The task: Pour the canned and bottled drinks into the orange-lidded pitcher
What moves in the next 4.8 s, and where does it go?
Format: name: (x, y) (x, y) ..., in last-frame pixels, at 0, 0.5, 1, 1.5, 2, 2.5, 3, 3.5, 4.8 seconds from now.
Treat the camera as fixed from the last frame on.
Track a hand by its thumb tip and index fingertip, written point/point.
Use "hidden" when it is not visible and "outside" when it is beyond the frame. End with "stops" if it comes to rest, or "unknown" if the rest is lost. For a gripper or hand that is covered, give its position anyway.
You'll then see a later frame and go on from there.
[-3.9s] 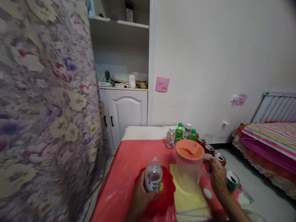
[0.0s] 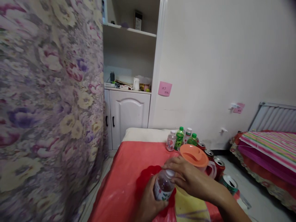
left hand: (168, 202)/(165, 177) (165, 202)/(162, 174) (164, 203)/(162, 174) (164, 203)/(163, 176) (167, 209)/(165, 178) (168, 211)/(166, 180) (165, 209)/(165, 178) stops
right hand: (172, 177)/(161, 170) (165, 172)/(166, 169) (165, 173)/(166, 168) (168, 174)/(165, 166) (172, 175)/(162, 166) (172, 175)/(164, 167) (171, 176)/(167, 171) (166, 174)/(172, 171) (168, 174)/(166, 159)

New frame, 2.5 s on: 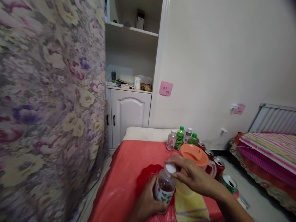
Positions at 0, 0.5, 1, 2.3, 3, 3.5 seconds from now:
left hand: (169, 208)/(167, 178) (165, 207)/(165, 177) (165, 207)/(165, 178) (165, 205)/(165, 176) stops
right hand: (173, 174)/(165, 165) (172, 174)/(168, 169) (167, 172)/(173, 170) (168, 172)/(166, 158) (168, 173)/(166, 160) (168, 173)/(165, 163)

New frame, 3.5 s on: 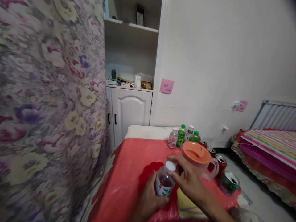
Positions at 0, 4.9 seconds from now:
clear bottle with white leaf-print label: (165, 182) (188, 136)
white bottle cap: (170, 166) (187, 132)
right hand: (170, 171)/(168, 160) (206, 192)/(201, 189)

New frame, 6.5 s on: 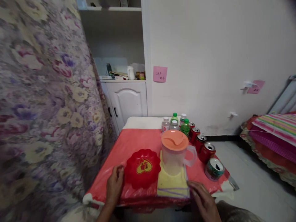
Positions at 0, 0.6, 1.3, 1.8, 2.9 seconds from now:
right hand: (192, 192)/(187, 185) (184, 191)/(179, 184) (181, 187)/(175, 183) (185, 190)/(178, 185) (177, 192)/(173, 185)

